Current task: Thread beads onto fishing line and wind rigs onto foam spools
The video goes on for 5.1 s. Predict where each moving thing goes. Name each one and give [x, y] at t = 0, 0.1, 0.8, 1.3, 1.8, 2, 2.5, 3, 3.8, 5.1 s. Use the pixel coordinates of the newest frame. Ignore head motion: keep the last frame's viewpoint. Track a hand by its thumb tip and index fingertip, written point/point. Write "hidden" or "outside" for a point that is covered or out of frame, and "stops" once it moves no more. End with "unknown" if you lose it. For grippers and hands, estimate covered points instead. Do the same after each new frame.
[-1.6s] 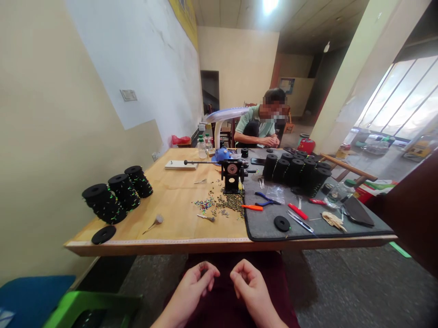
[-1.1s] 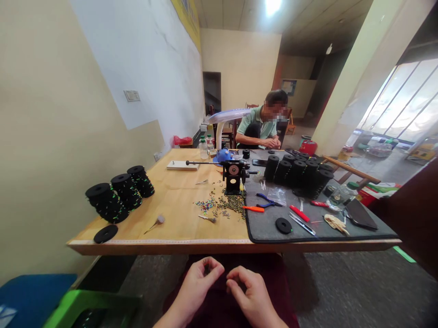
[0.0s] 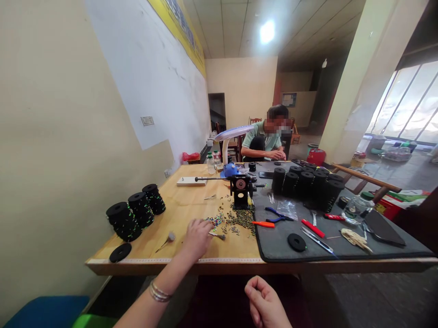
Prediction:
dark-headed bead bundle with silver stem: [218, 236] [221, 237] [237, 297] [238, 300] [232, 301] [232, 301] [228, 294] [229, 294] [235, 302] [229, 289]
left hand: [210, 237]/[216, 232] [216, 238]/[222, 236] [242, 293]/[233, 301] [244, 297]/[233, 306] [239, 291]/[236, 298] [238, 292]/[235, 299] [239, 292]/[235, 297] [238, 294]/[236, 300] [243, 304]/[242, 312] [239, 288]/[240, 293]
right hand: [248, 283]/[248, 293] [248, 284]/[249, 293] [241, 287]/[247, 299] [237, 289]/[242, 298] [241, 289]/[246, 302] [239, 295]/[243, 308] [238, 297]/[243, 309] [237, 298]/[243, 311] [245, 287]/[249, 299] [241, 308]/[248, 316]

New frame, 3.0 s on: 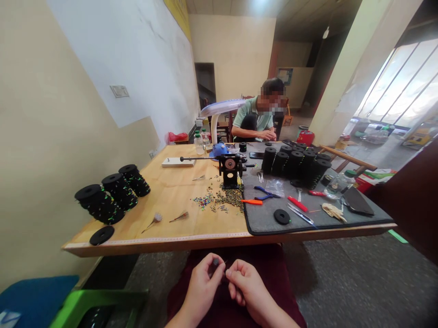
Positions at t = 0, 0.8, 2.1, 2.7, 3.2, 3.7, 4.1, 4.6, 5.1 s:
dark-headed bead bundle with silver stem: [217, 266] [223, 272] [217, 262] [209, 270] [211, 263] [212, 246] [209, 239] [206, 231] [203, 224]
left hand: [226, 264]/[224, 269] [231, 272]/[230, 279] [226, 260]/[228, 263] [223, 263]/[224, 268] [227, 259]/[225, 269] [220, 244]/[221, 250] [211, 221]/[214, 217] [226, 212]/[228, 215] [234, 247]/[230, 250]
right hand: [225, 268]/[231, 277] [233, 258]/[237, 267] [228, 275]/[235, 281] [233, 265]/[238, 273] [231, 263]/[229, 257] [231, 259]/[238, 265] [245, 253]/[246, 260] [246, 253]/[248, 260] [242, 257]/[242, 264]

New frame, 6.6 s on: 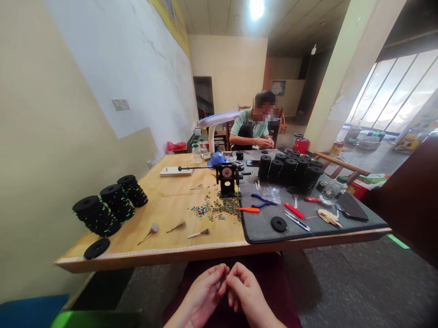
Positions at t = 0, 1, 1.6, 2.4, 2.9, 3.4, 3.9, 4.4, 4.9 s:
dark-headed bead bundle with silver stem: [201, 233] [201, 233] [201, 233] [201, 233] [201, 233] [201, 233] [203, 232] [218, 275] [223, 280]
left hand: [225, 266]/[226, 269] [227, 266]/[229, 274] [229, 271]/[229, 277] [202, 248]/[199, 254] [218, 252]/[214, 262] [221, 273]/[216, 283] [205, 240]/[206, 234] [222, 265]/[219, 268] [229, 275]/[223, 280]
right hand: [226, 273]/[231, 282] [227, 270]/[231, 279] [226, 269]/[231, 279] [245, 267]/[243, 273] [255, 260]/[249, 255] [216, 280]/[212, 280] [227, 267]/[233, 276] [234, 263]/[236, 271] [227, 267]/[230, 276]

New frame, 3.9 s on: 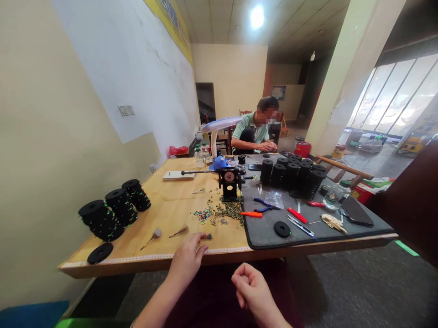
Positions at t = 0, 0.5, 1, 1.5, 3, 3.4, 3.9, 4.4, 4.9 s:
dark-headed bead bundle with silver stem: [206, 237] [221, 281] [226, 286] [223, 282] [219, 280] [222, 283] [223, 284] [218, 285] [217, 283]
left hand: [208, 245]/[208, 239] [225, 271]/[222, 274] [232, 281]/[226, 287] [230, 279]/[225, 283] [228, 278]/[226, 285] [230, 283]/[230, 288] [232, 283]/[231, 289] [228, 289]/[227, 291] [227, 282]/[226, 287]
right hand: [230, 273]/[236, 282] [237, 269]/[239, 278] [230, 273]/[233, 283] [229, 273]/[235, 282] [228, 281]/[234, 292] [231, 276]/[234, 287] [236, 270]/[239, 280] [234, 275]/[239, 285] [234, 277]/[238, 287]

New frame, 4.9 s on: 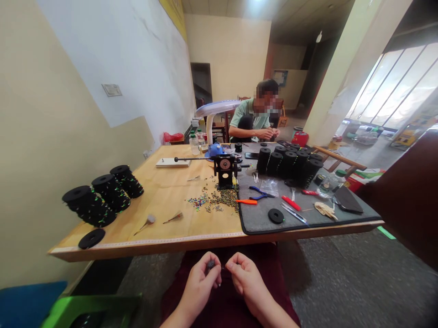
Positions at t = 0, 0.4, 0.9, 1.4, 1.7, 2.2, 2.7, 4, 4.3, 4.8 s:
dark-headed bead bundle with silver stem: [211, 266] [211, 268] [209, 264] [196, 258] [207, 269] [206, 258] [210, 251] [203, 224] stops
left hand: [221, 265]/[219, 269] [222, 272]/[221, 273] [224, 265]/[223, 266] [207, 249]/[209, 249] [225, 266]/[225, 264] [224, 257]/[220, 266] [223, 254]/[221, 260] [204, 227]/[205, 220] [202, 222]/[204, 212] [167, 219]/[169, 213]
right hand: [228, 260]/[231, 268] [228, 258]/[233, 267] [225, 263]/[229, 270] [232, 269]/[235, 271] [227, 263]/[233, 269] [228, 259]/[226, 262] [220, 258]/[219, 254] [237, 244]/[241, 252] [235, 247]/[240, 253] [227, 256]/[230, 261]

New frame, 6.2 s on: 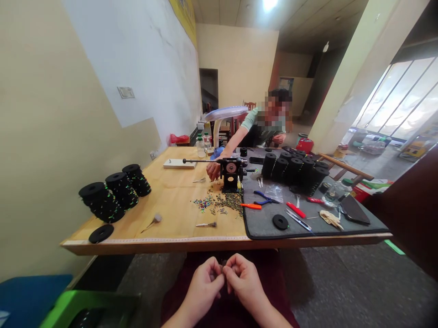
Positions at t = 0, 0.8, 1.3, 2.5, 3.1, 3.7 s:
brown bead bundle with thin stem: [223, 268] [221, 279] [221, 278] [218, 280] [215, 278] [215, 275]
left hand: [229, 273]/[219, 277] [227, 268]/[224, 263] [226, 264]/[222, 269] [232, 268]/[227, 277] [229, 276]/[226, 274] [231, 274]/[228, 277]
right hand: [222, 265]/[227, 273] [226, 261]/[230, 269] [228, 264]/[232, 275] [227, 262]/[230, 270] [234, 259]/[238, 269] [229, 264]/[233, 271]

